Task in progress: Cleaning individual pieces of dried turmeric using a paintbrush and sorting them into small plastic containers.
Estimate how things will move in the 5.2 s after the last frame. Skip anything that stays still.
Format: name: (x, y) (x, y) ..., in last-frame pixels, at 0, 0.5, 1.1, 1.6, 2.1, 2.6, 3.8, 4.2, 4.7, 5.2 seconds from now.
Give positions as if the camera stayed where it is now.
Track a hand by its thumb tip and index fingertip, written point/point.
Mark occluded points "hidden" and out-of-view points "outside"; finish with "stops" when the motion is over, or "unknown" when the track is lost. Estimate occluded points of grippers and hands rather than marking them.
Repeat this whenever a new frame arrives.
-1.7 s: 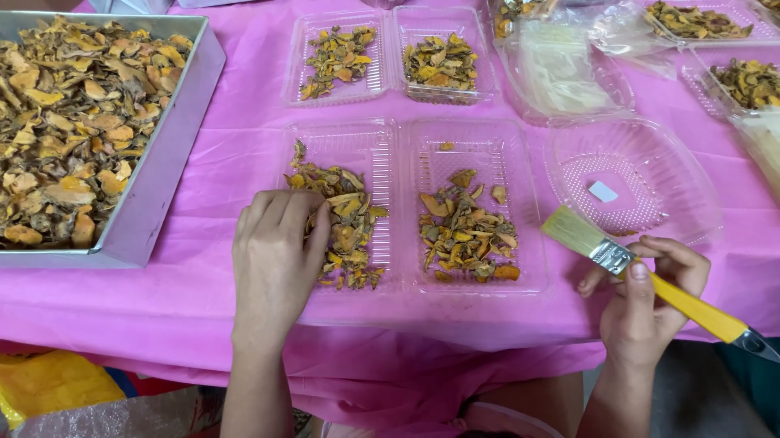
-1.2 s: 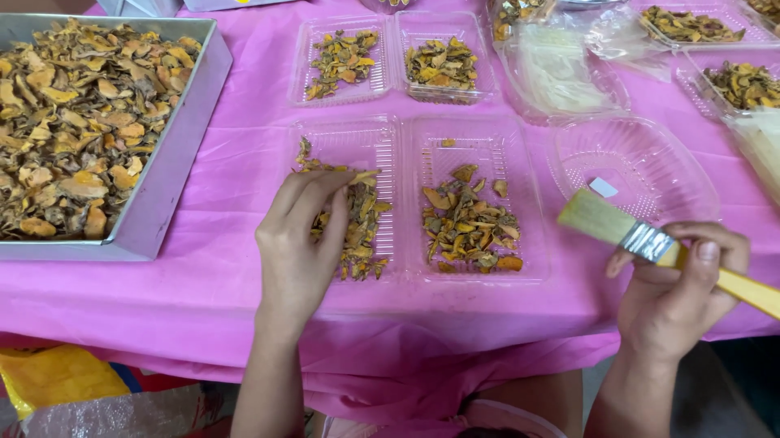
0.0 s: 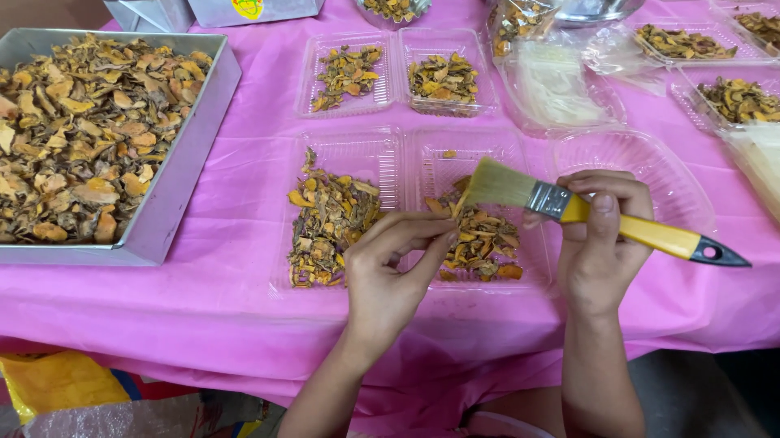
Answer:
yellow-handled paintbrush: (597, 214) (572, 227) (575, 238) (578, 231) (572, 237) (577, 234) (573, 250) (577, 241) (587, 244) (588, 248)
dried turmeric slice: (461, 203) (452, 204) (458, 197) (449, 204) (446, 203) (447, 207) (440, 221) (437, 205) (455, 206) (454, 208)
left hand: (449, 235)/(455, 225) (443, 220)/(440, 211) (438, 215)/(439, 208) (438, 225)/(444, 216) (439, 225)/(445, 226) (432, 224)/(440, 221) (422, 248)/(439, 245) (432, 222)/(440, 242) (447, 222)/(443, 251) (448, 225)/(447, 251)
right hand: (606, 193)/(588, 191) (590, 225)/(568, 205) (591, 215)/(558, 222) (596, 210)/(566, 214) (584, 220)/(561, 221) (601, 215)/(567, 213) (592, 224)/(545, 233) (605, 221)/(562, 224) (623, 223)/(572, 224) (627, 222)/(570, 236)

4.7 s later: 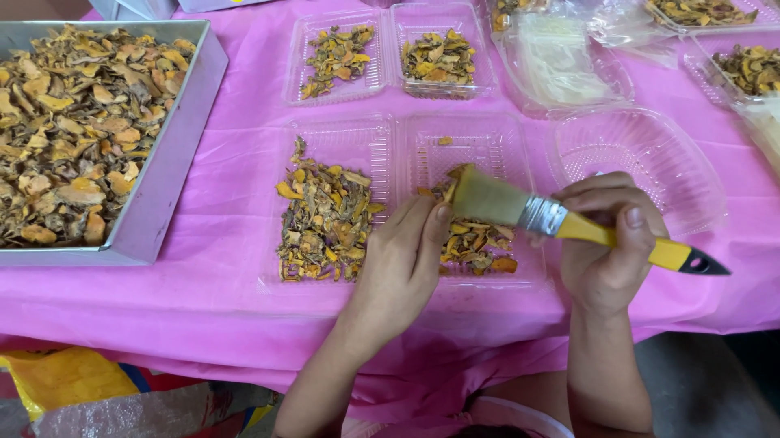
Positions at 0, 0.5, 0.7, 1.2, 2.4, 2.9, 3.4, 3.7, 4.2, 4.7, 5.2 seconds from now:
yellow-handled paintbrush: (590, 231) (591, 235) (588, 244) (585, 230) (579, 247) (585, 244) (587, 231) (589, 232) (585, 244) stops
left hand: (440, 212)/(438, 242) (442, 215)/(442, 242) (443, 214)/(438, 244) (439, 213)/(438, 199) (445, 219)/(440, 191) (446, 219)/(446, 192) stops
right hand: (629, 209)/(574, 210) (633, 207)/(572, 223) (631, 222)/(562, 234) (613, 205)/(568, 211) (609, 217)/(542, 235) (633, 222)/(554, 230) (640, 217)/(573, 212) (647, 225)/(571, 220) (625, 217)/(553, 228) (611, 222)/(545, 231) (620, 224)/(552, 234)

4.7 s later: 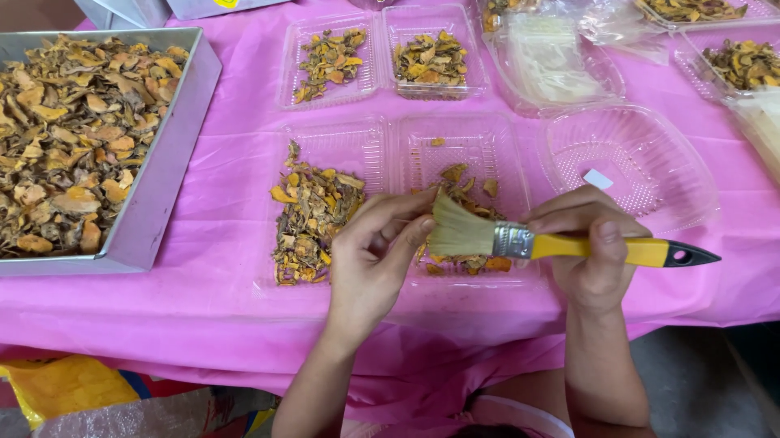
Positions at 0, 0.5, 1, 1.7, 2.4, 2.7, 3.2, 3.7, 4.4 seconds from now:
yellow-handled paintbrush: (570, 246) (576, 247) (588, 228) (571, 249) (579, 245) (571, 257) (578, 249) (581, 251) (590, 242)
dried turmeric slice: (438, 201) (442, 203) (448, 206) (438, 201) (441, 205) (440, 206) (439, 208) (438, 209) (441, 218)
right hand: (602, 221)/(538, 231) (610, 223)/(545, 234) (638, 211)/(576, 209) (587, 223)/(536, 232) (607, 220)/(548, 231) (582, 232)/(529, 241) (600, 222)/(545, 233) (608, 231)/(550, 231) (625, 214)/(560, 222)

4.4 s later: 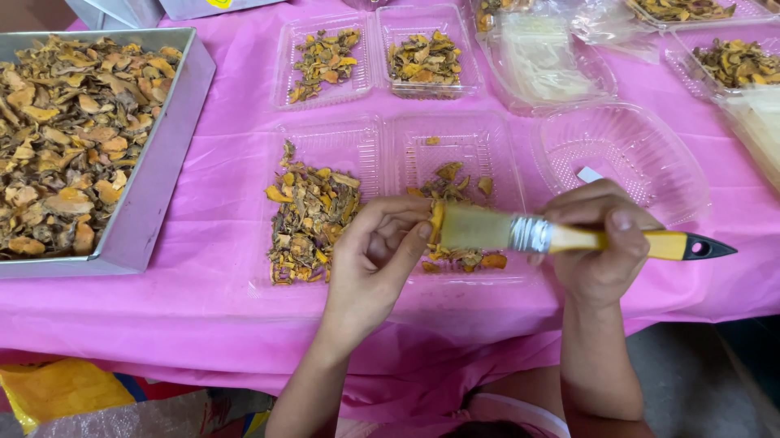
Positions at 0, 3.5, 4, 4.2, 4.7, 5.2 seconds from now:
yellow-handled paintbrush: (585, 240) hidden hidden hidden (619, 295) (584, 315)
left hand: (426, 229)/(427, 209) (473, 171)/(481, 166) (345, 232)/(336, 180) (346, 217)/(345, 202) (398, 209)/(402, 207) (454, 250)/(451, 237)

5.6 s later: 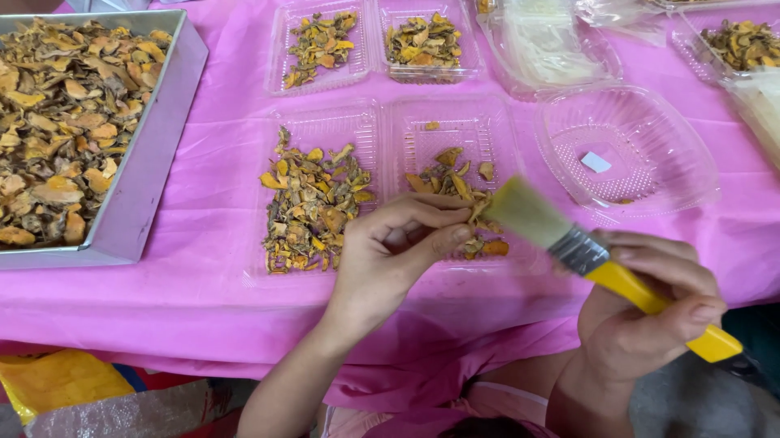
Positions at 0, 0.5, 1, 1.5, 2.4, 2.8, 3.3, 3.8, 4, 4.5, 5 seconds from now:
yellow-handled paintbrush: (628, 285) (652, 275) (618, 288) (621, 296) (665, 285) (658, 294) (647, 296) (642, 299) (637, 296) (544, 290) (558, 310)
dried turmeric slice: (479, 212) (479, 221) (483, 214) (475, 215) (446, 168) stops
dried turmeric slice: hidden hidden hidden hidden hidden hidden hidden hidden (339, 206) (414, 232) (421, 254)
left hand: (465, 237)/(462, 221) (467, 230)/(463, 216) (471, 231)/(474, 215) (465, 230)/(465, 212) (338, 250)/(341, 222) (341, 248)/(350, 231) (345, 241)/(350, 226) (343, 232)/(350, 220) (327, 215)/(337, 200) (409, 247)/(416, 220) (416, 272)/(422, 238)
right hand: (708, 315)/(639, 263) (753, 309)/(666, 255) (722, 311)/(596, 272) (730, 314)/(590, 276) (753, 303)/(661, 267) (757, 306)/(643, 278) (751, 304)/(627, 285) (744, 306)/(620, 285) (733, 306)/(618, 280) (565, 286)/(544, 269) (589, 299)/(538, 289)

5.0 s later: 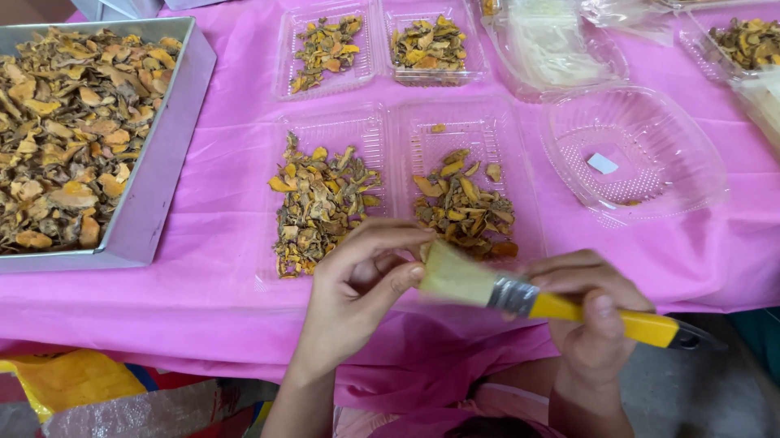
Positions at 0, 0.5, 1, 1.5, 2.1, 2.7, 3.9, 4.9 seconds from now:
yellow-handled paintbrush: (564, 308) (567, 318) (568, 311) (579, 287) (579, 275) (578, 278) (598, 279) (654, 288)
dried turmeric slice: (427, 252) (428, 257) (428, 256) (433, 242) (448, 212) (450, 206) (459, 217) hidden
left hand: (422, 270)/(428, 237) (421, 276)/(429, 245) (425, 275)/(430, 240) (422, 250)/(418, 208) (440, 223)/(451, 201) (441, 216)/(446, 202) (449, 228)/(464, 202) (436, 175)/(444, 142)
right hand: (595, 296)/(544, 287) (604, 309)/(552, 297) (601, 301)/(549, 292) (616, 271)/(559, 266) (605, 258)/(554, 252) (609, 258)/(552, 258) (648, 269)/(589, 255) (714, 278)/(645, 265)

